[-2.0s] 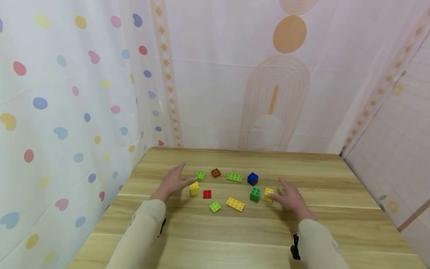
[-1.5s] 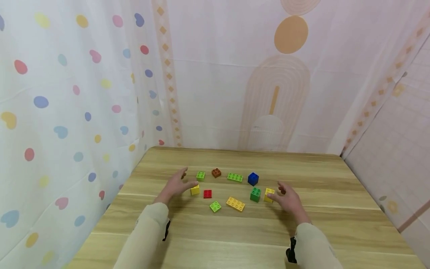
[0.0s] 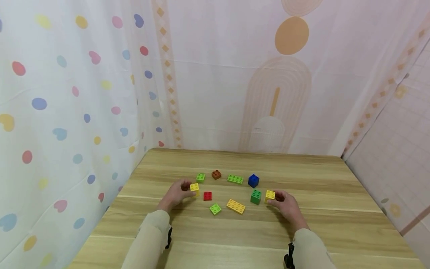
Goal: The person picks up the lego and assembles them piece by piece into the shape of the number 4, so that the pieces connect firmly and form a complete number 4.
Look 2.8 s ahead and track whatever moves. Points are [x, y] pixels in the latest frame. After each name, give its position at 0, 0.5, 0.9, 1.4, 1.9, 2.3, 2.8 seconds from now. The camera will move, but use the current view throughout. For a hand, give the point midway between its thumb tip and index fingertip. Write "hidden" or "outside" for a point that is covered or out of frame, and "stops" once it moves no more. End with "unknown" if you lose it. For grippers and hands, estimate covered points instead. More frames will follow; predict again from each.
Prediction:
yellow square brick: [195, 190] [195, 189] [193, 185] [204, 180] [222, 176] [234, 178] [239, 177]
yellow square brick: [269, 197] [270, 197] [269, 197] [268, 198] [267, 198] [265, 197] [253, 196]
dark green square brick: [256, 197] [256, 197] [256, 197] [256, 197] [256, 197] [256, 197] [245, 196]
left hand: [184, 187] [184, 188] [183, 184] [193, 178] [213, 176] [224, 177] [229, 176]
right hand: [260, 196] [260, 196] [258, 196] [256, 197] [256, 197] [254, 197] [241, 195]

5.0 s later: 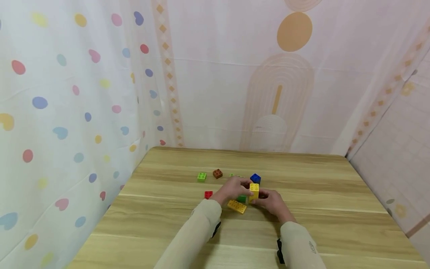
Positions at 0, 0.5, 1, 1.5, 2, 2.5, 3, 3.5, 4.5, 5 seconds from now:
left hand: [244, 190] [244, 191] [244, 191] [244, 191] [244, 191] [232, 174] [210, 167] [214, 186] [226, 202] [227, 205]

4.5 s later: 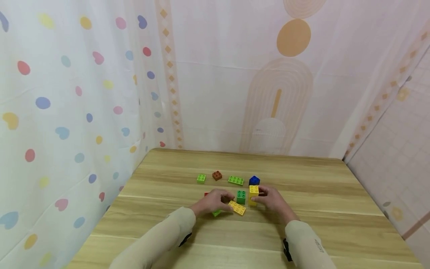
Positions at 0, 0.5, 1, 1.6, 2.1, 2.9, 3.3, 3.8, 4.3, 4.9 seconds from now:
long yellow plate: [236, 208] [236, 208] [232, 200] [234, 184] [245, 181] [250, 187] stops
left hand: [225, 203] [226, 206] [221, 199] [223, 185] [233, 182] [240, 187] [240, 188] [239, 190] [239, 189] [222, 171]

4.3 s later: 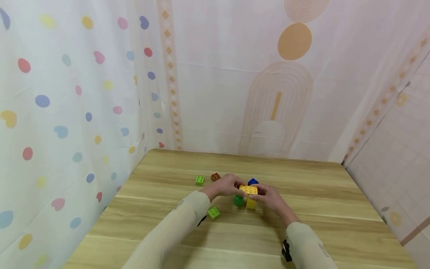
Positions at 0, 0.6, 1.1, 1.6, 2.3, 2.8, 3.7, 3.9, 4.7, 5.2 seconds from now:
long lime green plate: [235, 182] [235, 182] [235, 182] [235, 182] [235, 182] [236, 184] [232, 180] [230, 177] [227, 170] [232, 171]
left hand: [238, 191] [221, 172] [222, 175] [224, 175] [226, 180] [226, 185] [221, 181] [220, 178] [217, 171] [222, 172]

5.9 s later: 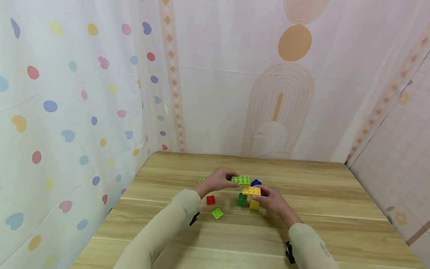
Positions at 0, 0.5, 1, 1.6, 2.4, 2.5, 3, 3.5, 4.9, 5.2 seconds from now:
long lime green plate: [241, 180] [243, 185] stops
left hand: [230, 181] [233, 184] [233, 187] stops

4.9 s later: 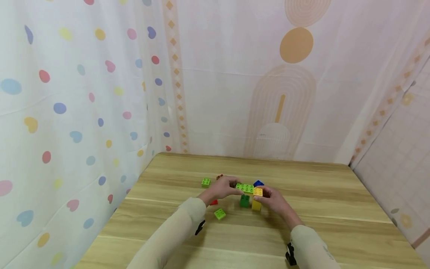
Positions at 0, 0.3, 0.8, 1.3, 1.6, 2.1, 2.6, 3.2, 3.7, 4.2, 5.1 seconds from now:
small red square plate: [214, 203] [214, 203] [214, 203] [214, 203] [214, 203] [214, 203] [214, 203] [214, 203] [213, 199] [212, 196] [223, 189]
left hand: [234, 189] [234, 188] [234, 188] [232, 185] [219, 179] [206, 185] [203, 195] [204, 199] [204, 201] [204, 198] [214, 189]

